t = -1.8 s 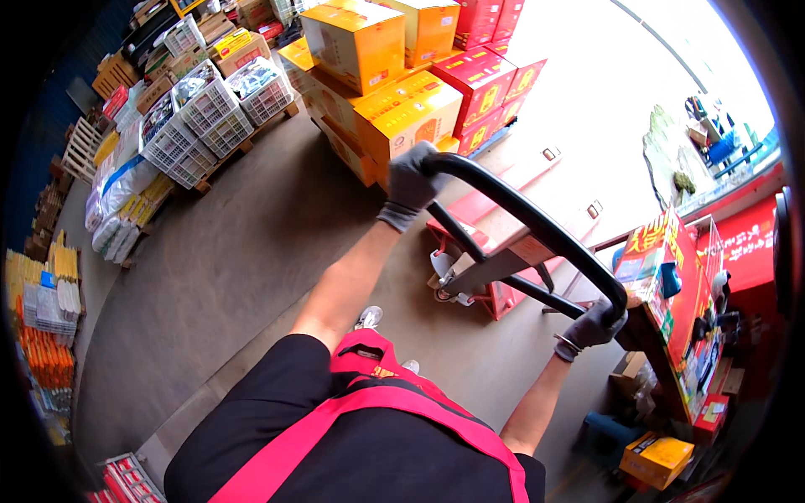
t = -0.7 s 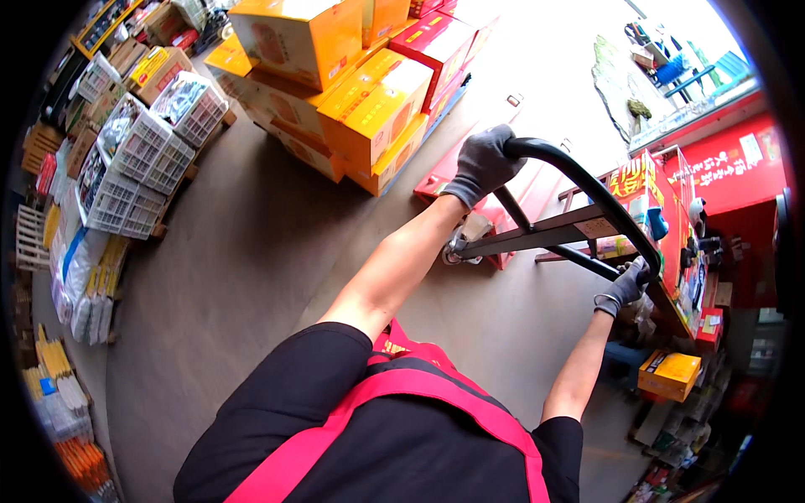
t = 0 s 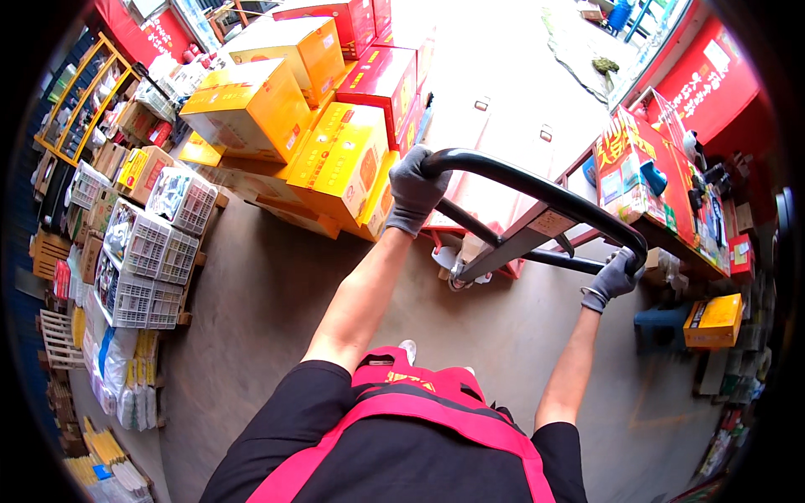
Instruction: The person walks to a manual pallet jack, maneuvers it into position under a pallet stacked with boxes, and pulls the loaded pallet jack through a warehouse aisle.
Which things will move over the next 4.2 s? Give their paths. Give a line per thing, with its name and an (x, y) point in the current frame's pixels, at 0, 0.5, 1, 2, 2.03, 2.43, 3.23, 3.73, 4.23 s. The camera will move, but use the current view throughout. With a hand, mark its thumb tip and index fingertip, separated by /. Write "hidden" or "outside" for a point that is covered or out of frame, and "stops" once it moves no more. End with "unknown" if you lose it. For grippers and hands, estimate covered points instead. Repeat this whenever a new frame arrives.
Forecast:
red manual pallet jack: (478, 239) (481, 227) (485, 209) (553, 134) (553, 132) (549, 106) (512, 72) (517, 42) (501, 26)
left hand: (449, 159)/(435, 163) (451, 146)/(436, 152) (458, 130)/(443, 134) (450, 95)/(448, 104) (453, 97)/(451, 104) (478, 84)/(475, 88) (497, 34)/(490, 34) (461, 2)/(458, 3) outside
right hand: (626, 251)/(634, 248) (627, 250)/(639, 245) (630, 240)/(637, 240) (628, 199)/(634, 199) (630, 195)/(635, 195) (634, 155)/(637, 157) (608, 77)/(613, 79) (562, 24)/(564, 26) (543, 2)/(546, 6)

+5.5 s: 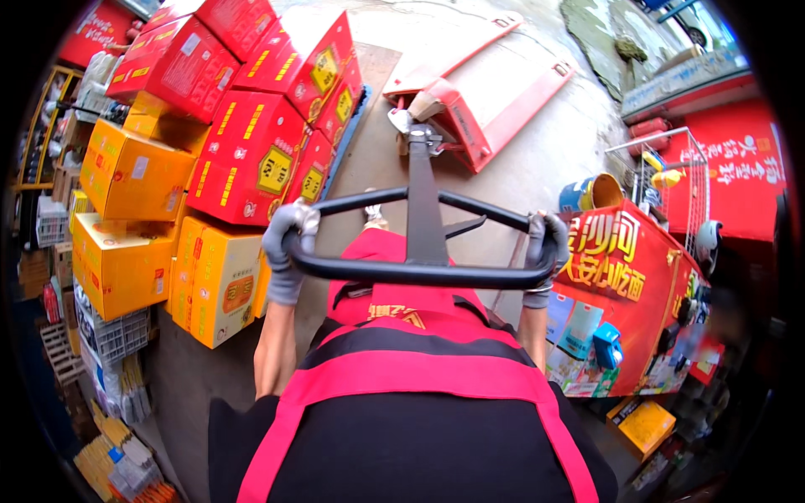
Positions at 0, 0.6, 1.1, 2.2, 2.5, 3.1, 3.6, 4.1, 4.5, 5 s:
red manual pallet jack: (436, 113) (335, 232) (311, 396) outside outside outside outside outside (181, 502) outside
left hand: (313, 214)/(304, 224) (279, 357)/(266, 355) (296, 444)/(293, 443) outside outside outside (186, 498)/(186, 501) (158, 480)/(159, 483) (146, 475)/(145, 477) (144, 483)/(144, 484)
right hand: (537, 219)/(543, 216) (459, 394)/(454, 379) (396, 470)/(392, 464) outside outside outside outside (183, 501)/(182, 501) (169, 497)/(167, 498) outside

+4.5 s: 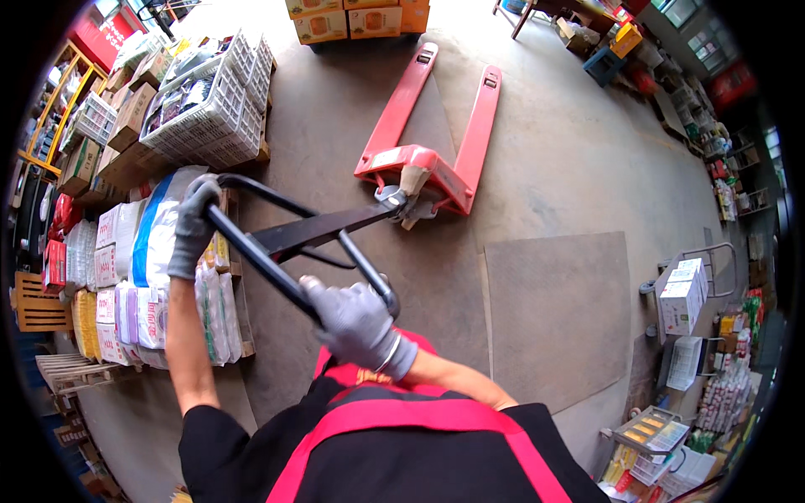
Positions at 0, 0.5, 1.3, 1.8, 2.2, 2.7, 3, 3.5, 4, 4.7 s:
red manual pallet jack: (416, 174) (388, 354) outside outside outside outside outside outside (599, 479) (626, 323)
left hand: (217, 203)/(214, 197) (164, 356)/(163, 356) outside outside outside outside outside outside (623, 431)/(611, 440) (669, 363)/(672, 367)
right hand: (317, 311)/(308, 276) (312, 445)/(307, 439) outside outside outside outside outside outside (669, 434)/(679, 434) (673, 187)/(675, 179)

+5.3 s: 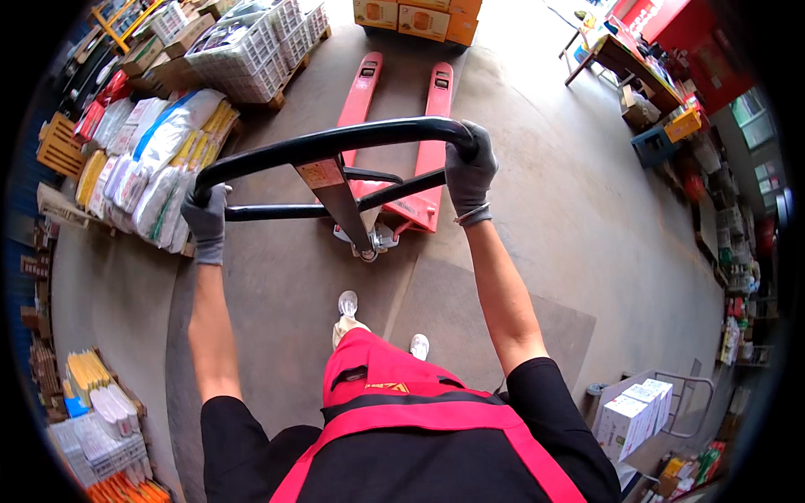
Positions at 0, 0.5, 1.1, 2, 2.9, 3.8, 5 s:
red manual pallet jack: (381, 205) (349, 95) (390, 22) outside outside outside outside
pallet stacked with orange and red boxes: (418, 18) (418, 18) (418, 18) (418, 18) (418, 18) outside (411, 8)
left hand: (219, 186)/(220, 181) (270, 48)/(273, 39) (307, 1)/outside outside outside (334, 23)/(330, 24) (321, 55)/(319, 55)
right hand: (454, 138)/(462, 126) (441, 60)/(448, 47) outside outside outside (371, 24)/(371, 23) (360, 60)/(361, 61)

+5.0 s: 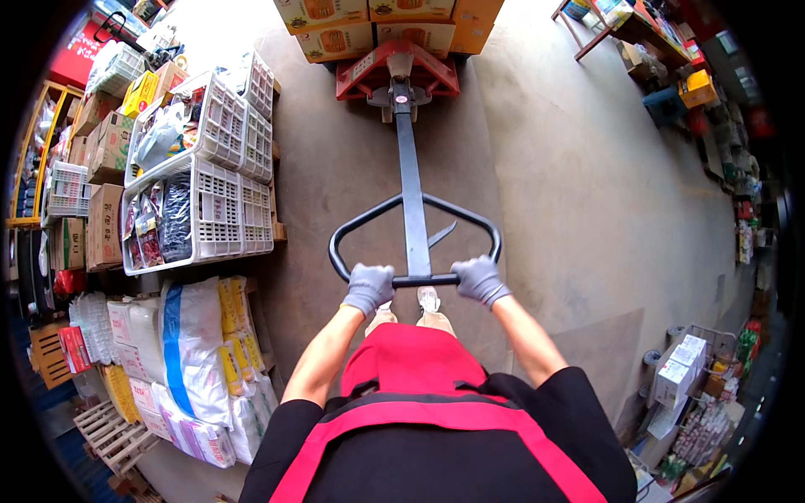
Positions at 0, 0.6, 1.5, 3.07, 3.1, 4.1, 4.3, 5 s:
red manual pallet jack: (399, 73) (401, 68) (405, 57) (389, 78) (390, 75) (408, 80) (404, 81) (410, 104)
pallet stacked with orange and red boxes: (392, 23) (395, 18) outside (392, 14) (392, 11) outside (396, 6) (402, 34)
left hand: (389, 283)/(386, 282) (396, 294)/(393, 291) (396, 221)/(389, 216) (398, 242)/(394, 241) (400, 267)/(397, 266) (393, 131)/(386, 129) (401, 240)/(400, 244) (405, 275)/(401, 273)
right hand: (461, 278)/(461, 278) (461, 286)/(459, 283) (485, 210)/(483, 208) (483, 233)/(479, 230) (477, 257)/(474, 253) (494, 124)/(491, 118) (485, 230)/(484, 228) (472, 265)/(473, 262)

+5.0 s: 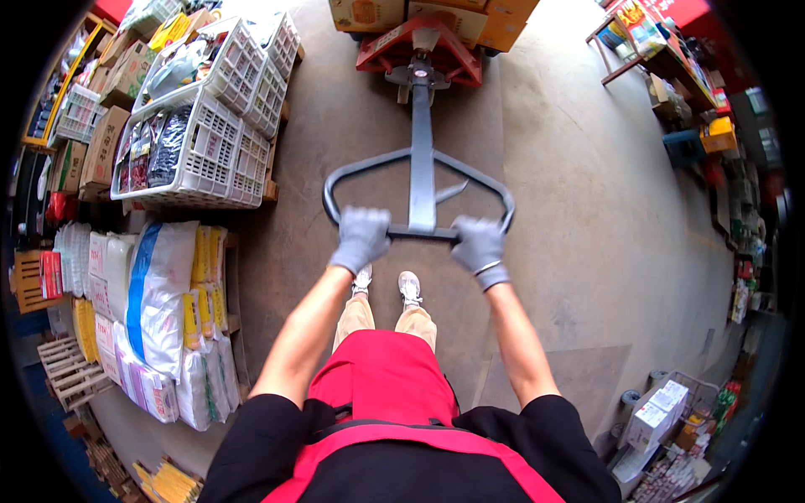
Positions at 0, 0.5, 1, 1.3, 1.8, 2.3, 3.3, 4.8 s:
red manual pallet jack: (421, 53) (457, 92) (479, 155) (497, 242) (485, 297) (478, 480) outside outside
pallet stacked with orange and red boxes: (434, 18) outside (518, 40) (560, 127) (535, 204) (512, 497) outside outside
left hand: (383, 232)/(379, 228) (403, 238)/(399, 229) (440, 320)/(436, 311) (454, 380)/(450, 371) (474, 444)/(468, 438) (504, 493)/(500, 491) outside outside
right hand: (459, 235)/(461, 232) (480, 240)/(476, 234) (516, 308)/(512, 302) (521, 368)/(521, 358) (509, 437)/(509, 426) (535, 479)/(542, 469) outside outside

